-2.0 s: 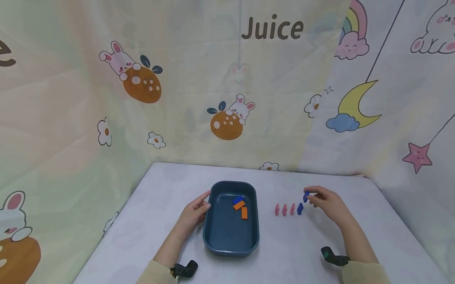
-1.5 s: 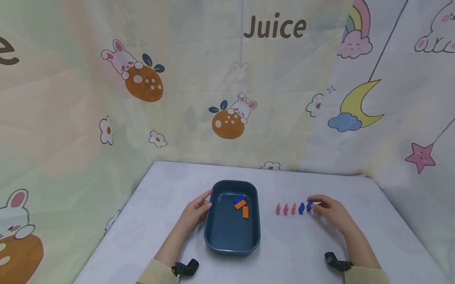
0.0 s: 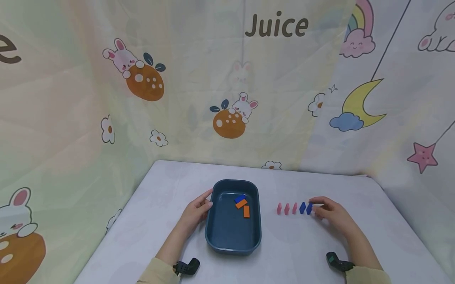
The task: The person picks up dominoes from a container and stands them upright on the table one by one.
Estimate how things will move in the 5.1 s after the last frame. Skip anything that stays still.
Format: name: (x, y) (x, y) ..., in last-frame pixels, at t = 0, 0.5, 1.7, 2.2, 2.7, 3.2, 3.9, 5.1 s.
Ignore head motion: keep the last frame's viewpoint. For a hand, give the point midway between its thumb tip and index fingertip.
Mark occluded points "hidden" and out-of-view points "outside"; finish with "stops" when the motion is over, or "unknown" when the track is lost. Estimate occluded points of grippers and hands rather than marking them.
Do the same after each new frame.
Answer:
blue domino: (240, 198) (240, 198) (240, 198) hidden hidden hidden hidden (253, 187)
right hand: (313, 204) (309, 195) (238, 189) (230, 197) (229, 199) (231, 202) (232, 204) (255, 187)

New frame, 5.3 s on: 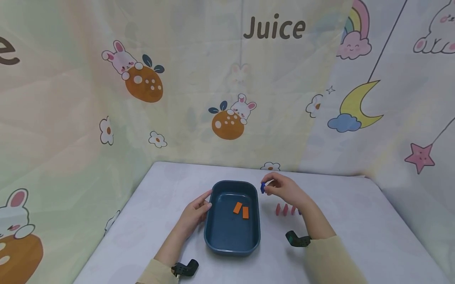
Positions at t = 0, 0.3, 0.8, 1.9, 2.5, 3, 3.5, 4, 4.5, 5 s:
blue domino: (263, 188) (285, 189) (311, 196) (314, 208) stops
right hand: (265, 187) (288, 187) (316, 193) (318, 206) (318, 205) (319, 199) (289, 186) (247, 191) (230, 207) (226, 207)

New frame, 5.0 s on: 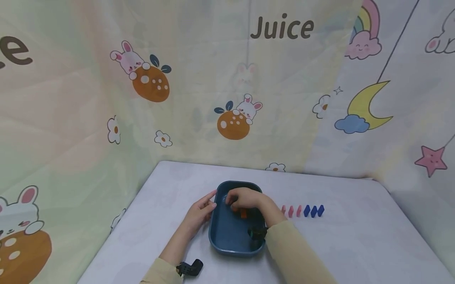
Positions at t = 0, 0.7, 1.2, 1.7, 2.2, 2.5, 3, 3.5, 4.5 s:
orange domino: (236, 208) (234, 207) (232, 202) (232, 194) (254, 185) (280, 183) (317, 194) (328, 204) (327, 208)
right hand: (231, 207) (234, 210) (232, 205) (233, 197) (255, 184) (282, 183) (320, 193) (331, 203) (330, 207)

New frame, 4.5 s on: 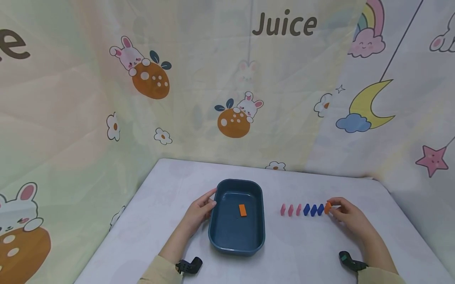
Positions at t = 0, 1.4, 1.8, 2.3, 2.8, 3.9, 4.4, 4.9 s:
orange domino: (242, 210) (242, 210) (242, 210) (242, 210) (235, 203) (235, 201) (234, 195) (261, 186)
right hand: (330, 206) (278, 187) (247, 192) (231, 207) (228, 201) (235, 205) (233, 197) (261, 185)

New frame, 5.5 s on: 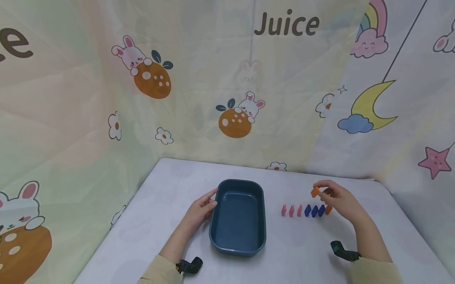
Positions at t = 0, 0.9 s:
orange domino: (315, 192) (337, 207)
right hand: (318, 190) (340, 205)

